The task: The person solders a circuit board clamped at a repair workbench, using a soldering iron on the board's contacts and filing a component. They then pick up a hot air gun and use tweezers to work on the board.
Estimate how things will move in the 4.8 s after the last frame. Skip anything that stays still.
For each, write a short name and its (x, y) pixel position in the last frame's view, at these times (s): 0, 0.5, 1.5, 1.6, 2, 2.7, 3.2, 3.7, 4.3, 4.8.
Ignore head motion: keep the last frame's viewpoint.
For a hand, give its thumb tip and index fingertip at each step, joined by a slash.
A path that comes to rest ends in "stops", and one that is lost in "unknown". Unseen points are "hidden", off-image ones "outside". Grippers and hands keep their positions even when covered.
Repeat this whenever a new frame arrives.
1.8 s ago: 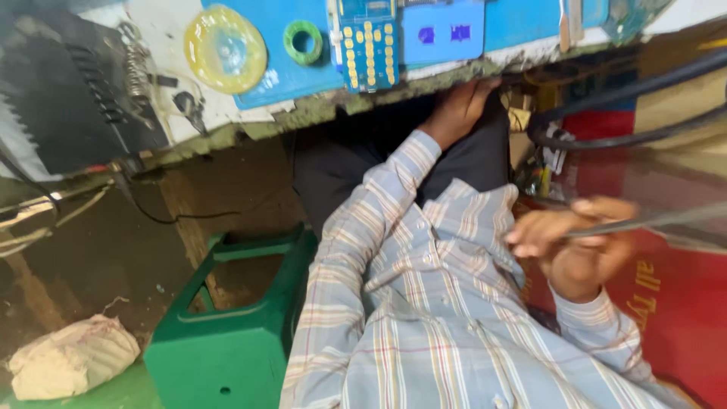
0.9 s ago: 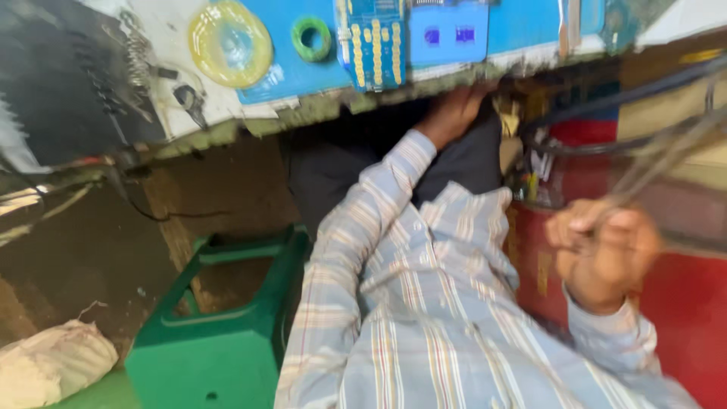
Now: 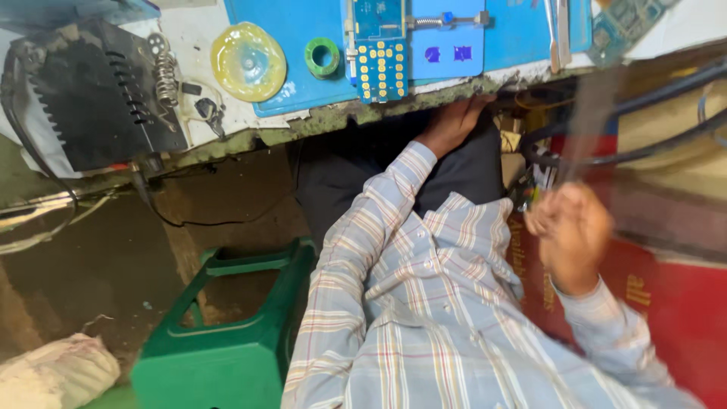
flat metal file: (585, 131) (611, 138) (544, 118) (659, 145) (678, 217) (551, 125) (678, 252) (592, 141) (532, 91) (520, 76)
blue-handled soldering iron: hidden hidden hidden hidden hidden hidden hidden (508, 96) (483, 98) (481, 100)
left hand: (488, 98)/(496, 91) (491, 91)/(501, 85) (500, 83)/(513, 72) (498, 80)/(513, 70) (502, 88)/(519, 76) (515, 86)/(535, 76) (512, 90)/(530, 83) (508, 109)/(516, 94) (486, 106)/(489, 104) (484, 108)/(488, 108)
right hand: (570, 197)/(557, 210) (564, 193)/(545, 205) (570, 190)/(560, 211) (615, 197)/(581, 217) (593, 211)/(578, 224) (596, 207)/(565, 223) (626, 245)/(586, 244) (588, 217)/(551, 228) (545, 146)/(518, 158) (540, 129)/(514, 149)

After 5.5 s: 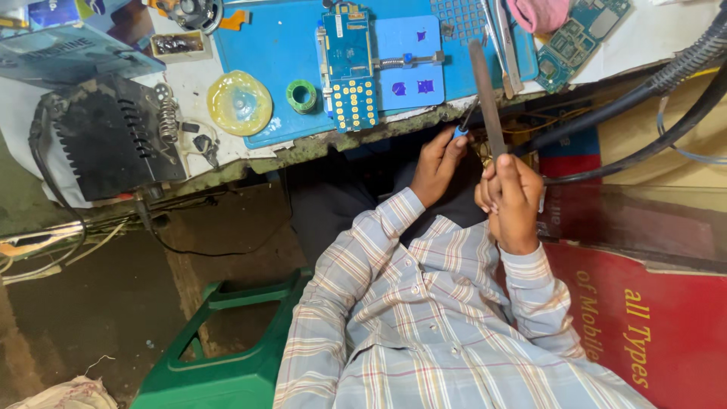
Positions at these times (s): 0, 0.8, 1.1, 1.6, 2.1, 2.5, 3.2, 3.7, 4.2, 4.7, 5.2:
flat metal file: (490, 108) (510, 77) (488, 107) (485, 115) (508, 93) (491, 68) (492, 80) (481, 72) (463, 31) (458, 22) (458, 22)
blue-handled soldering iron: (460, 133) (457, 133) (458, 135) (456, 134) (453, 131) (451, 130) (454, 133) (440, 155) (376, 180) (278, 217) (207, 192)
left hand: (462, 140)/(468, 141) (458, 140)/(467, 143) (463, 143)/(468, 141) (461, 143)/(462, 141) (461, 137)/(456, 134) (463, 136)/(457, 132) (465, 139)/(463, 135) (446, 166)/(449, 145) (382, 193)/(380, 174) (289, 227)/(277, 211) (216, 198)/(204, 200)
right hand: (508, 154)/(491, 176) (522, 130)/(500, 154) (504, 158)/(489, 181) (505, 163)/(488, 186) (519, 153)/(499, 177) (512, 128)/(491, 152) (518, 124)/(494, 145) (481, 146)/(498, 116) (471, 100)/(476, 83) (500, 120)/(499, 108) (488, 103)/(484, 97)

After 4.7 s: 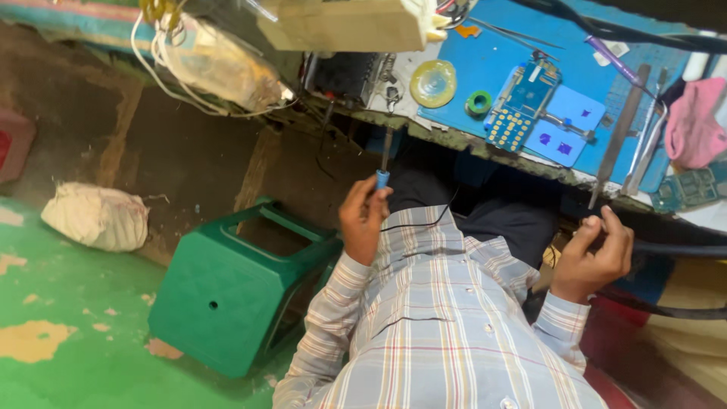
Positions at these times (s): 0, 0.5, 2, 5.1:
blue-handled soldering iron: (382, 180) (358, 131) (380, 108) (380, 108)
left hand: (385, 191)/(384, 175) (361, 138)/(352, 135) (265, 79)/(247, 63) (355, 212)/(357, 216)
right hand: (597, 219)/(602, 210) (597, 200)/(596, 194) (556, 177)/(556, 175) outside

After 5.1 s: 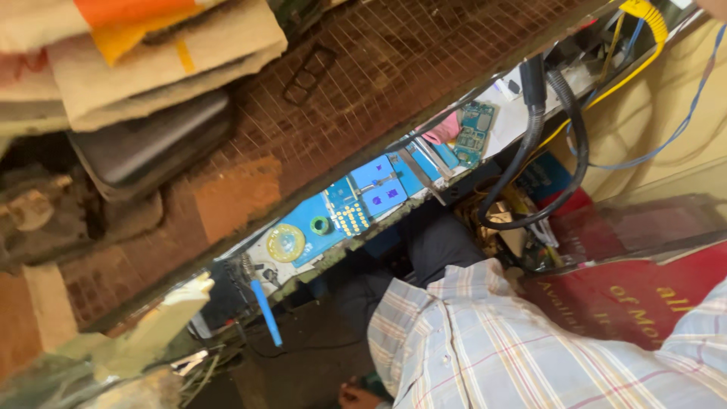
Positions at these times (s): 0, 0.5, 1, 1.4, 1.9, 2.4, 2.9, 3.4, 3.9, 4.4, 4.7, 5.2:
black hot air gun: (533, 82) (533, 82) (529, 90) (518, 78) (462, 177) (434, 213) (443, 214) (419, 216) (431, 212) stops
left hand: (355, 353)/(361, 353) (344, 340)/(349, 343) (386, 349)/(389, 353) (373, 348)/(375, 350) (386, 356)/(365, 341) (449, 233)/(447, 214) (452, 235)/(452, 225) (430, 239)/(429, 225) (442, 236)/(442, 223) stops
right hand: outside (528, 141)/(492, 130) (548, 76)/(529, 81) (538, 105)/(508, 100) (512, 206)/(473, 198) (472, 236)/(442, 231) (545, 88)/(562, 68) (524, 74)/(540, 64) (526, 68)/(536, 62) stops

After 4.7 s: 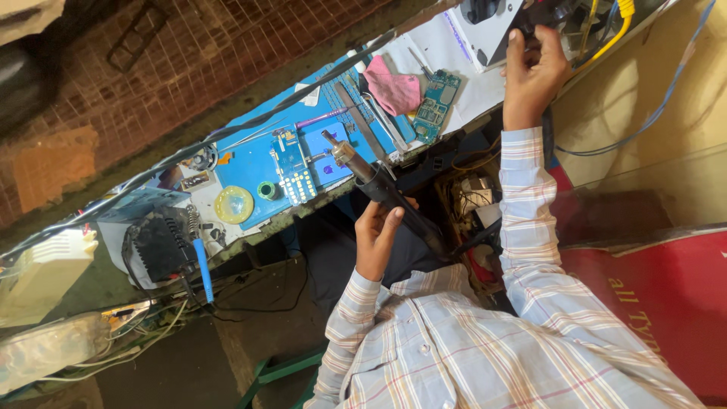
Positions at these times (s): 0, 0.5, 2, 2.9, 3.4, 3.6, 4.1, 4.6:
black hot air gun: (378, 187) (377, 187) (381, 189) (379, 187) (427, 169) (437, 178) (433, 190) (436, 196)
left hand: (399, 209)/(404, 197) (396, 208)/(402, 197) (400, 210)/(405, 198) (400, 210)/(404, 199) (446, 197)/(443, 179) (450, 210)/(442, 187) (435, 216)/(423, 192) (432, 217)/(422, 194)
right hand: (514, 36)/(523, 32) (512, 34)/(524, 30) (554, 20)/(571, 9) (551, 34)/(585, 7) (471, 258)/(439, 265) (482, 216)/(448, 221) (463, 191)/(441, 201) (457, 195)/(451, 204)

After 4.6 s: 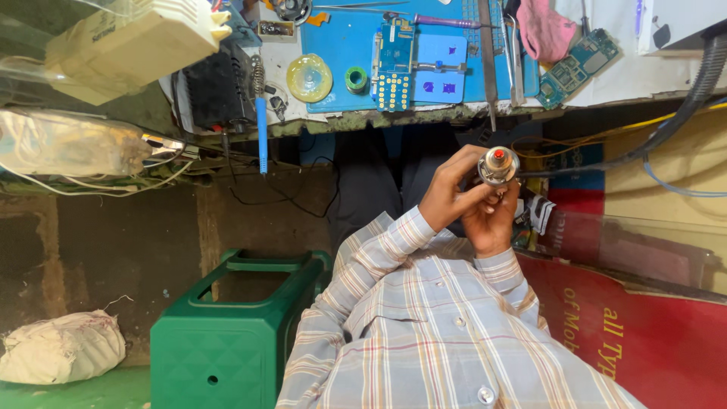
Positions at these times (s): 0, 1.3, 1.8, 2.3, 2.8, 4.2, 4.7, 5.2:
black hot air gun: (498, 168) (535, 150) (520, 122) (518, 121) (515, 120) (511, 118) (560, 158) (471, 174)
left hand: (494, 187)/(495, 160) (385, 164)/(384, 151) (370, 131)/(359, 116) (371, 133)/(353, 124) (353, 150)/(356, 132) (392, 199)/(390, 185) (479, 222)/(487, 202) (493, 195)/(496, 190)
right hand: (510, 176)/(501, 182) (616, 172)/(611, 153) (597, 112)/(595, 113) (593, 113)/(592, 110) (589, 111)/(590, 108) (590, 109)/(591, 106) (632, 198)/(607, 168) (493, 218)/(473, 219)

